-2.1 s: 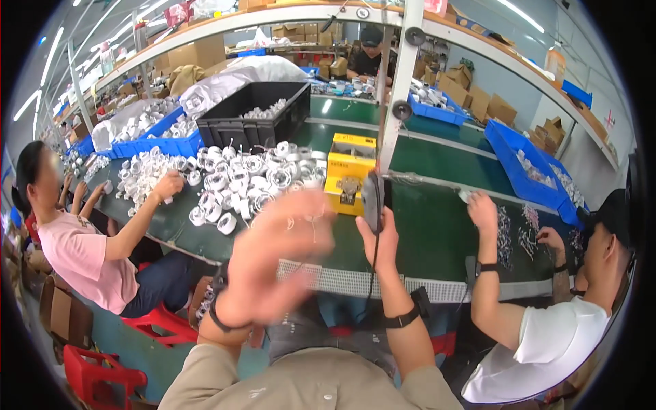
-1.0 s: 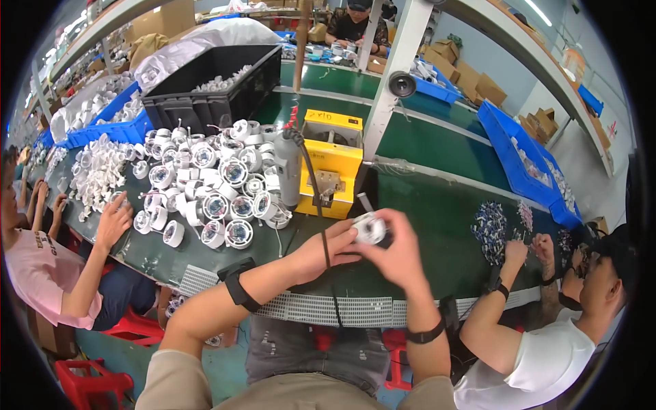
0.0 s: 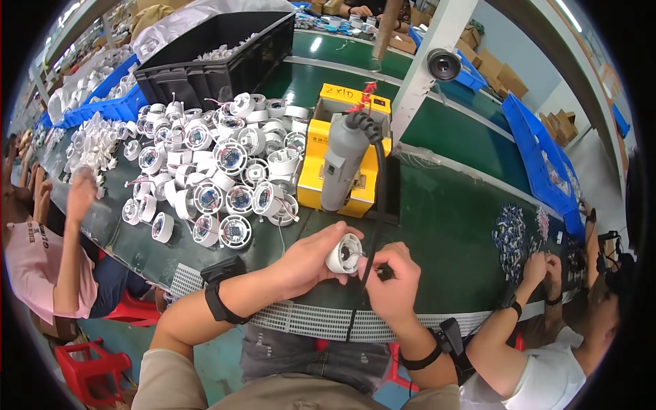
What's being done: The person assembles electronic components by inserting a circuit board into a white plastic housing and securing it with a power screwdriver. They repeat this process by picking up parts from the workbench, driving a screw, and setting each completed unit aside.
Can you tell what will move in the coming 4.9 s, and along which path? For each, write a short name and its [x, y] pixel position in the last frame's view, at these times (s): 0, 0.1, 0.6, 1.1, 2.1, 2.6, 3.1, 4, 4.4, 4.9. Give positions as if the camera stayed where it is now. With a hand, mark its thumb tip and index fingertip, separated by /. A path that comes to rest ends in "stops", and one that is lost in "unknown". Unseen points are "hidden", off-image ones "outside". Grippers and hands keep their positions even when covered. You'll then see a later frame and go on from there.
gray electric screwdriver: [342, 164] [342, 164] [342, 164] [342, 164] [342, 164] [420, 138] [407, 132] [409, 188] [401, 198] [397, 186]
white round plastic housing: [344, 254] [347, 257] [348, 252] [355, 257] [348, 258] [346, 249] [345, 241] [344, 239] [342, 238] [214, 165]
small blue wired circuit board: [382, 272] [379, 275] [391, 262] [371, 262] [351, 259] [352, 250] [350, 241] [347, 239] [344, 238] [215, 164]
left hand: [340, 223]/[360, 237] [341, 225]/[363, 238] [346, 232]/[363, 229] [355, 244]/[371, 227] [352, 254]/[357, 247] [348, 247]/[350, 238] [343, 238]/[346, 229] [342, 233]/[347, 230] [340, 230]/[345, 226] [224, 182]/[209, 154]
right hand: [361, 262]/[370, 264] [359, 263]/[368, 266] [377, 259]/[387, 249] [377, 263]/[371, 246] [343, 224]/[383, 179] [394, 133]/[410, 112] [378, 138]/[391, 122] [377, 195]/[388, 171] [361, 209]/[373, 184] [365, 205]/[385, 180]

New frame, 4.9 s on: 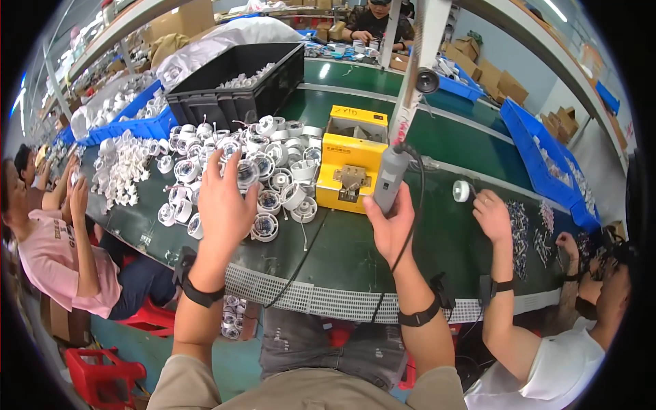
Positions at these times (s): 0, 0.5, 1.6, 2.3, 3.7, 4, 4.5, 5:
gray electric screwdriver: [390, 178] [397, 181] [345, 167] stops
white round plastic housing: [244, 172] [257, 167] stops
white round plastic housing: [462, 191] [462, 191] [427, 203] [366, 230] [359, 245] [357, 230] [351, 222] [357, 229]
small blue wired circuit board: [244, 172] [257, 167] stops
small blue wired circuit board: hidden hidden hidden [384, 253] hidden [382, 258] [384, 235] [362, 244]
left hand: [253, 185]/[241, 162] [315, 228]/[312, 229] [304, 226]/[299, 225] [355, 231]/[368, 224] [355, 236]/[368, 240] [347, 222]/[360, 225] [342, 217]/[356, 216] [354, 234]/[374, 217]
right hand: [367, 198]/[383, 178] [373, 200]/[391, 180] [406, 219]/[419, 190] [387, 238]/[382, 238] [369, 252]/[375, 245] [380, 248]/[380, 240] [379, 242]/[381, 229] [370, 243]/[370, 235]

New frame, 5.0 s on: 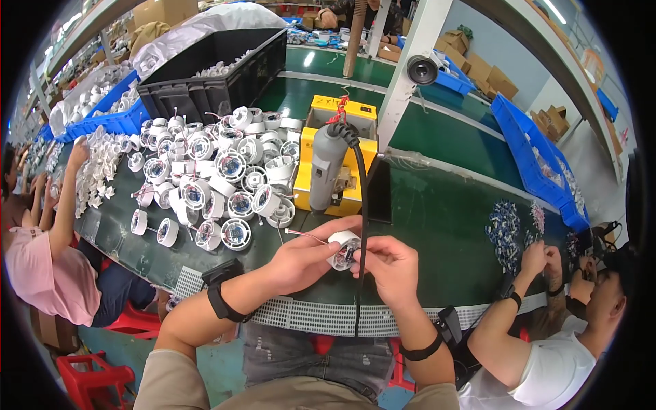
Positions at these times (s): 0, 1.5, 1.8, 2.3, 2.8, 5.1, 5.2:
gray electric screwdriver: [327, 167] [401, 129] [397, 127] [410, 188] [401, 184] [324, 160] [324, 160]
white round plastic housing: [343, 250] [344, 254] [340, 246] [334, 239] [334, 239] hidden [238, 199]
white round plastic housing: hidden hidden hidden [400, 213] [400, 213] [323, 241] [324, 240]
small blue wired circuit board: [347, 253] [344, 255] [339, 247] [334, 240] [334, 240] hidden [239, 198]
left hand: [338, 245]/[361, 223] [344, 254]/[350, 244] [339, 244]/[342, 236] [334, 235]/[338, 228] [334, 236]/[339, 229] [332, 223]/[346, 226] [319, 210]/[341, 229]
right hand: [356, 252]/[356, 243] [373, 131]/[382, 111] [364, 135]/[371, 118] [372, 195]/[382, 171] [364, 195]/[367, 174] [348, 251]/[359, 255] [344, 250]/[351, 253]

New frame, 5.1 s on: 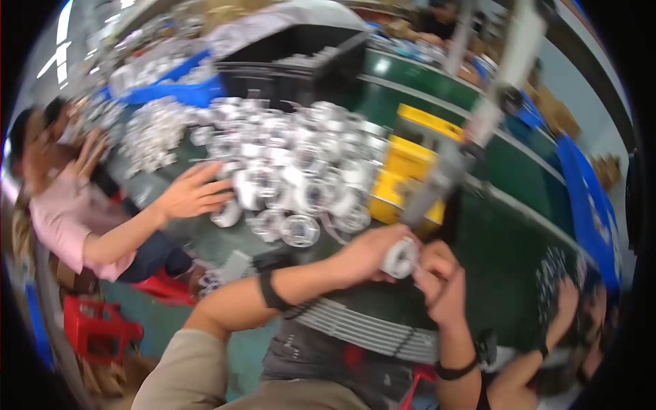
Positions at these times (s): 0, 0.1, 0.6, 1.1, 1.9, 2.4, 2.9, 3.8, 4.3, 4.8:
gray electric screwdriver: [436, 184] [436, 184] [436, 184] [436, 184] [436, 184] [436, 181] [508, 173] [498, 213] [489, 211] [507, 215]
white round plastic housing: [400, 257] [403, 258] [406, 260] [411, 251] [422, 261] [396, 265] [396, 256] [393, 246] [390, 244] [379, 238]
small blue wired circuit board: hidden hidden hidden [443, 265] [417, 262] [400, 267] [403, 259] [398, 248] [394, 246] [376, 236]
left hand: [407, 241]/[418, 247] [399, 225]/[413, 249] [396, 223]/[412, 250] [402, 223]/[419, 231] [412, 246]/[433, 229] [408, 263]/[410, 248] [404, 254]/[409, 246] [396, 243]/[406, 236] [394, 241]/[405, 236] [378, 239]/[384, 224]
right hand: [417, 273]/[425, 279] [412, 270]/[418, 275] [416, 280]/[422, 283] [435, 261]/[445, 252] [425, 259]/[437, 241] [411, 213]/[434, 180] [471, 163]/[481, 144] [460, 211]/[463, 190] [442, 212]/[447, 194] [471, 223]/[474, 196]

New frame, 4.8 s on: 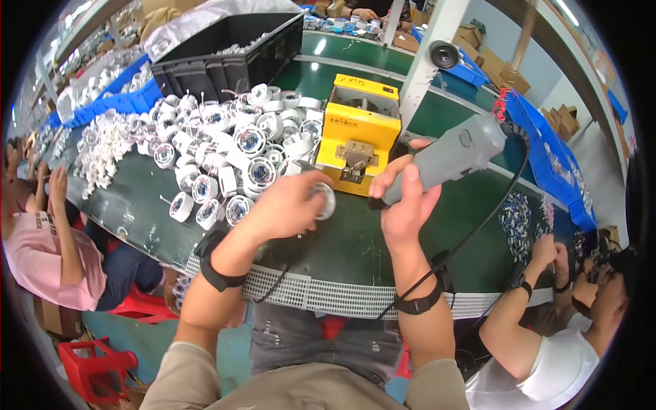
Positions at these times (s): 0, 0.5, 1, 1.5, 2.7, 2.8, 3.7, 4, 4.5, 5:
gray electric screwdriver: [449, 157] [375, 144] [377, 172] [428, 156] [432, 156] [437, 158] [413, 137] stops
white round plastic housing: hidden hidden hidden hidden [463, 185] [463, 185] [434, 190] [389, 229] [379, 224] [379, 227]
left hand: [323, 204]/[326, 189] [318, 204]/[317, 195] [328, 209]/[320, 200] [354, 223]/[358, 199] [375, 201]/[366, 208] [379, 201]/[369, 205] [373, 234]/[359, 225] [382, 205]/[392, 214] [374, 214]/[380, 210] [381, 241]/[382, 205]
right hand: [410, 168]/[409, 143] [347, 170]/[359, 148] [348, 188]/[357, 168] [400, 178]/[409, 160] [408, 181]/[418, 165] [411, 184]/[422, 165] [423, 192]/[431, 179] [383, 236]/[385, 201] [405, 227]/[400, 227] [398, 233]/[403, 234]

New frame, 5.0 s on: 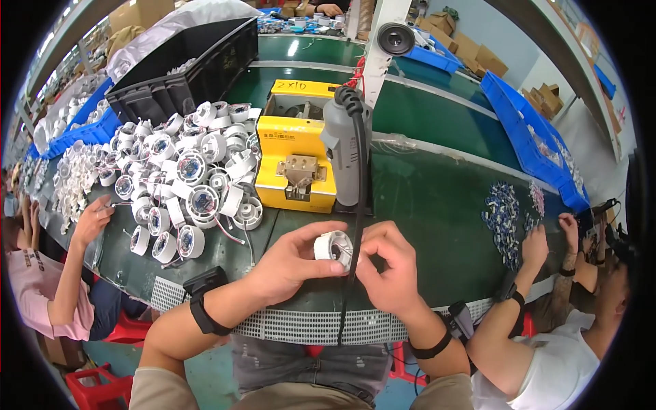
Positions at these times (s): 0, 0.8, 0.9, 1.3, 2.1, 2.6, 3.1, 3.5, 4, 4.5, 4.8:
gray electric screwdriver: [343, 151] [343, 151] [343, 151] [343, 151] [343, 151] [343, 139] [373, 105] [369, 97] [392, 153] [379, 155] [392, 162]
white round plastic housing: [333, 251] [323, 237] [323, 239] [335, 249] [346, 245] [325, 244] [318, 231] [318, 228] [310, 227] [312, 226] [334, 219]
small blue wired circuit board: [376, 254] [371, 234] [363, 243] [342, 248] [353, 241] [329, 244] [323, 232] [322, 229] [315, 227] [317, 226] hidden
left hand: [337, 266]/[340, 223] [304, 220]/[322, 209] [307, 223]/[322, 207] [325, 245]/[343, 225] [350, 248]/[353, 217] [322, 239]/[332, 227] [317, 228]/[321, 219] [316, 226]/[321, 218] [310, 221]/[318, 215] [312, 222]/[319, 213] [335, 220]/[337, 208]
right hand: [357, 255]/[363, 256] [374, 237]/[378, 231] [369, 247]/[373, 236] [349, 256]/[352, 245] [365, 235]/[365, 223] [285, 163]/[307, 118] [332, 107]/[341, 85] [326, 109]/[331, 95] [349, 163]/[349, 138] [336, 168]/[340, 143] [361, 174]/[366, 151]

